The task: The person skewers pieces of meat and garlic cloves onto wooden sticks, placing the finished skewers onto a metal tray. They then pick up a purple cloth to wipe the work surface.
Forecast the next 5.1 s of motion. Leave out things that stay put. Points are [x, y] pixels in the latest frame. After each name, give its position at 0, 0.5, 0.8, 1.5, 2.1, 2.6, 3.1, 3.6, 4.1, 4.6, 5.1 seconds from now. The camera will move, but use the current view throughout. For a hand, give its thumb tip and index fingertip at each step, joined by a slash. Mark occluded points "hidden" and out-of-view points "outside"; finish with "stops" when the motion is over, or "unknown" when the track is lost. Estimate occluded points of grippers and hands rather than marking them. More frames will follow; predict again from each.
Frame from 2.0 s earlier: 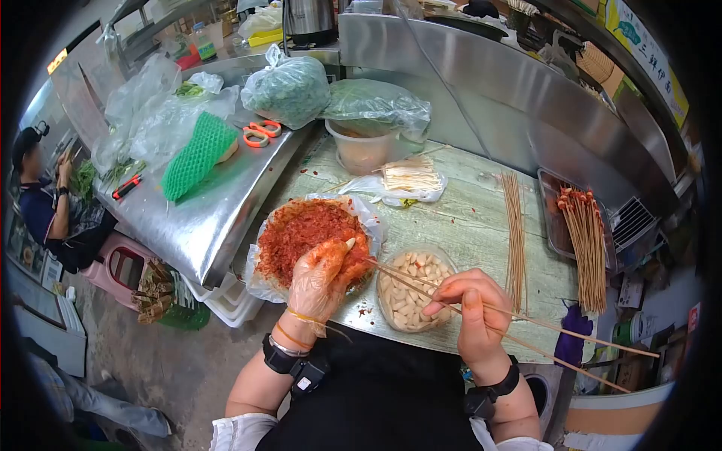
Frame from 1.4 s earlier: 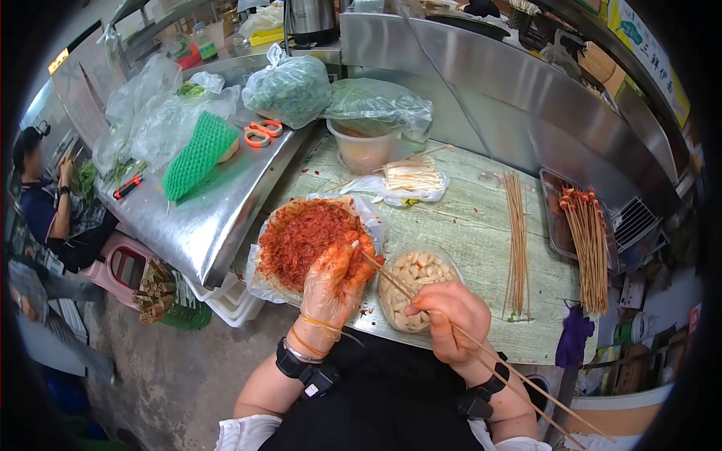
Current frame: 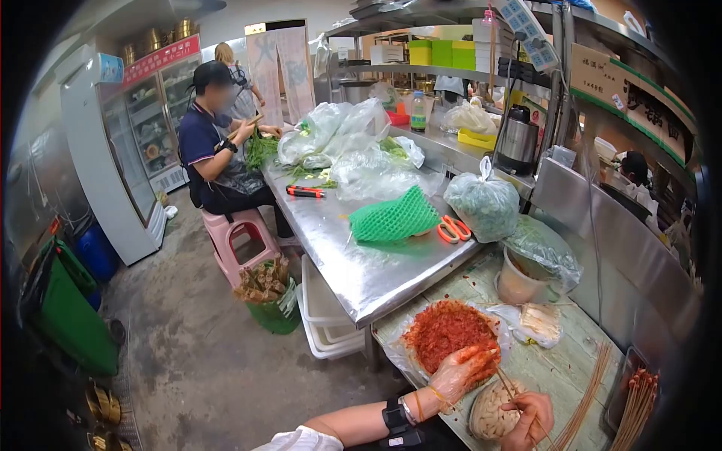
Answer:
pair of wooden skewers: [528, 419] [524, 428] [518, 431] [494, 436] [490, 431] [488, 428] [519, 404] [640, 412] hidden hidden hidden
pair of wooden skewers: hidden hidden hidden hidden hidden hidden hidden hidden hidden [588, 412] [634, 407]
chili-coated meat slice: [489, 359] [487, 354] [486, 354] [476, 346] [478, 347] [475, 345] [494, 342] hidden hidden hidden hidden
left hand: [481, 354]/[490, 348] [478, 352]/[485, 346] [477, 352]/[484, 345] [474, 344]/[480, 338] [473, 343]/[480, 336] [470, 341]/[476, 336] [471, 342]/[472, 326] [467, 338]/[468, 323] [467, 340]/[469, 327] [468, 342]/[472, 330] [443, 314]/[445, 301]
right hand: [529, 405]/[516, 401] [515, 404]/[513, 400] [510, 402]/[506, 398] [480, 395]/[502, 378] [490, 408]/[493, 396] [485, 401]/[491, 389] [520, 414]/[518, 407] unknown

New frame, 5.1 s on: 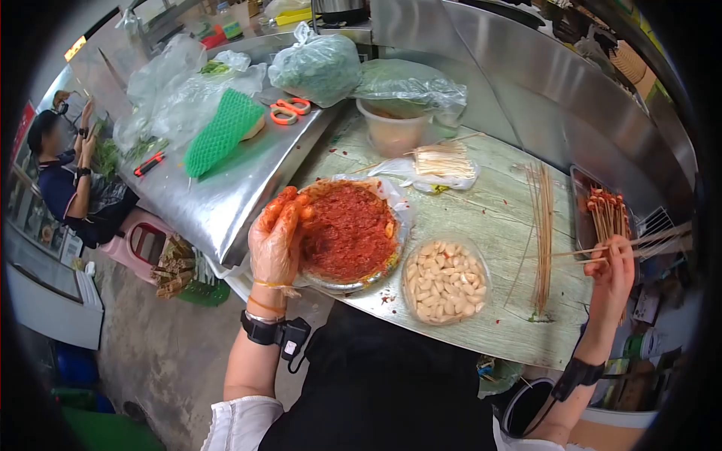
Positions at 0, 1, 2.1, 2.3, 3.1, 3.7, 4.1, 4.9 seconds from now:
pair of wooden skewers: [618, 248] [555, 308] [570, 299] [571, 301] [507, 263] [511, 289] [495, 323] [474, 324]
chili-coated meat slice: hidden [323, 232] [343, 221] [347, 228] [393, 264] [373, 240] stops
peeled garlic clove: hidden hidden hidden [458, 278] [391, 263] [364, 229] stops
left hand: [291, 209]/[292, 192] [322, 233]/[314, 232] [349, 224]/[357, 221] [353, 228]/[358, 227] [369, 237]/[398, 239] [354, 233]/[368, 222] [351, 227]/[362, 214] [354, 232]/[363, 217]
right hand: [615, 242]/[608, 241] [582, 291]/[556, 299] [552, 274]/[528, 284] [542, 275]/[519, 287] [514, 244]/[490, 253] [507, 258]/[480, 266] [467, 289]/[450, 287] [448, 293]/[434, 288]

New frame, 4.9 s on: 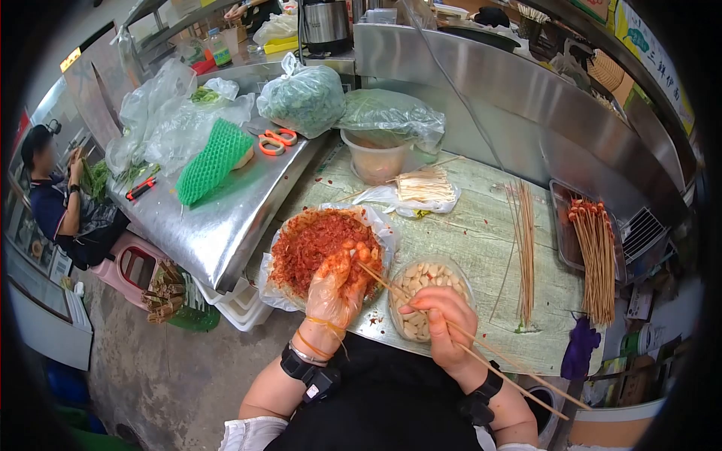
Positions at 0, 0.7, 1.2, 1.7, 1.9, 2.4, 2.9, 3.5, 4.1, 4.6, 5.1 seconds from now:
pair of wooden skewers: [457, 336] [417, 331] [406, 325] [574, 277] [607, 250] hidden hidden hidden hidden hidden hidden
pair of wooden skewers: hidden hidden hidden hidden hidden hidden [534, 256] [603, 270] [557, 320] [562, 321] [557, 312]
chili-coated meat slice: [358, 260] [346, 258] [347, 255] [526, 183] hidden hidden hidden hidden hidden hidden hidden
chili-coated meat slice: hidden hidden hidden hidden hidden hidden hidden hidden hidden [312, 252] [330, 244]
peeled garlic clove: [352, 253] hidden hidden [525, 175] hidden hidden hidden hidden hidden hidden hidden
left hand: [341, 258]/[349, 243] [339, 258]/[340, 246] [337, 255]/[343, 245] [323, 250]/[319, 228] [317, 251]/[319, 233] [326, 252]/[328, 236] [329, 252]/[332, 239] [296, 242]/[300, 230] [309, 262]/[307, 261] [316, 249]/[309, 244] [333, 249]/[339, 238]
right hand: [431, 310]/[417, 306] [396, 316]/[389, 308] [371, 296]/[369, 287] [577, 275]/[570, 262] [614, 251]/[608, 241] [597, 235]/[590, 231] [532, 258]/[537, 264] [592, 260]/[587, 258] [573, 303]/[551, 307] [560, 300]/[535, 307] [528, 287]/[507, 295]

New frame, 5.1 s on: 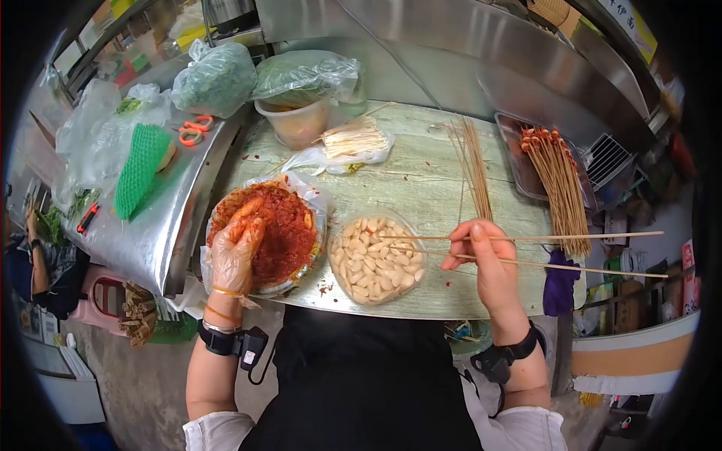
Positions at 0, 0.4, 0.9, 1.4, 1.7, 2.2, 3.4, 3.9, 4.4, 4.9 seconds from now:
pair of wooden skewers: [519, 250] [513, 239] [450, 217] [424, 223] [440, 266] [413, 306] [369, 318] [348, 324] [425, 234] [570, 175]
chili-coated meat slice: [253, 220] [270, 233] [304, 246] [304, 261] [297, 240] [295, 236] [280, 234] [272, 229] [296, 206] hidden
peeled garlic clove: hidden [374, 222] [337, 239] [300, 255] [288, 233] [287, 226] [275, 224] [269, 221] [285, 205] hidden
left hand: [256, 224]/[262, 212] [275, 234]/[280, 230] [278, 229]/[304, 226] [293, 253]/[312, 244] [269, 240]/[290, 223] [272, 237]/[287, 220] [264, 237]/[272, 223] [261, 233]/[267, 220] [236, 226]/[232, 205] [238, 232]/[238, 216]
right hand: [477, 226]/[455, 238] [436, 214]/[425, 228] [454, 194]/[429, 212] [417, 201]/[394, 222] [407, 239]/[385, 253] [361, 280]/[353, 276] [315, 285]/[311, 281] [293, 284]/[290, 273] [432, 236]/[417, 234] [582, 165]/[575, 159]

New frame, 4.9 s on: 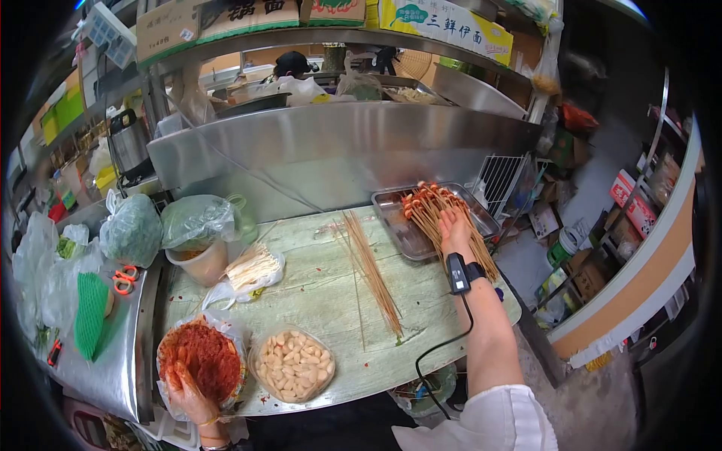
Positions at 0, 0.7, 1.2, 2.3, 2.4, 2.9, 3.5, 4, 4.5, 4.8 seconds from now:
pair of wooden skewers: hidden [377, 274] [369, 266] [346, 309] [355, 321] [352, 342] [348, 344] [340, 347] [329, 349] [347, 347]
left hand: [179, 366]/[176, 353] [184, 367]/[181, 357] [185, 367]/[184, 358] [171, 364]/[170, 351] [163, 364]/[163, 351] [169, 375]/[168, 372] [189, 352]/[186, 353] [186, 357]/[185, 353] stops
right hand: [458, 208]/[452, 205] [379, 275]/[388, 273] [369, 259]/[371, 264] [350, 289]/[344, 294] [348, 300]/[342, 306] [365, 321]/[349, 331] [360, 326]/[348, 336] [360, 326]/[350, 335] [353, 332]/[340, 337] [363, 328]/[352, 335]

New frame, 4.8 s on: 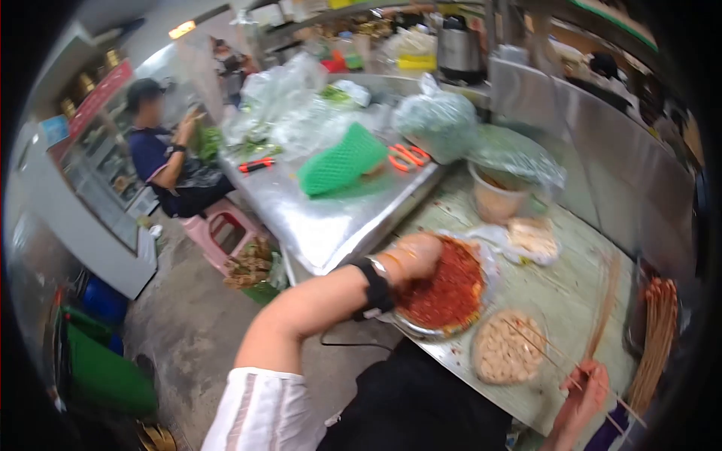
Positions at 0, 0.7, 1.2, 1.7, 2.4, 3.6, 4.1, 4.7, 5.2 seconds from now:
pair of wooden skewers: [573, 373] [582, 380] [588, 387] [597, 396] [610, 391] [597, 372] [576, 384] [575, 390] [558, 392]
chili-coated meat slice: hidden [425, 263] [428, 272] [429, 269] [435, 273] [466, 295] [476, 307] [479, 309] [476, 302]
peeled garlic clove: hidden hidden hidden hidden hidden [519, 315] [481, 304] [476, 296] [474, 293]
left hand: [426, 268]/[425, 263] [421, 266]/[427, 267] [429, 273]/[434, 259] [424, 278]/[430, 277] [442, 275]/[443, 268] [465, 291]/[472, 288] [477, 310]/[480, 297] [466, 298]/[479, 292] [464, 296]/[477, 287]
right hand: [597, 369]/[584, 368] [598, 369]/[582, 370] [605, 372]/[582, 374] [600, 372]/[580, 376] [608, 363]/[589, 366] [564, 332]/[549, 339] [534, 336]/[522, 337] [560, 357]/[546, 356] [538, 354]/[529, 353]

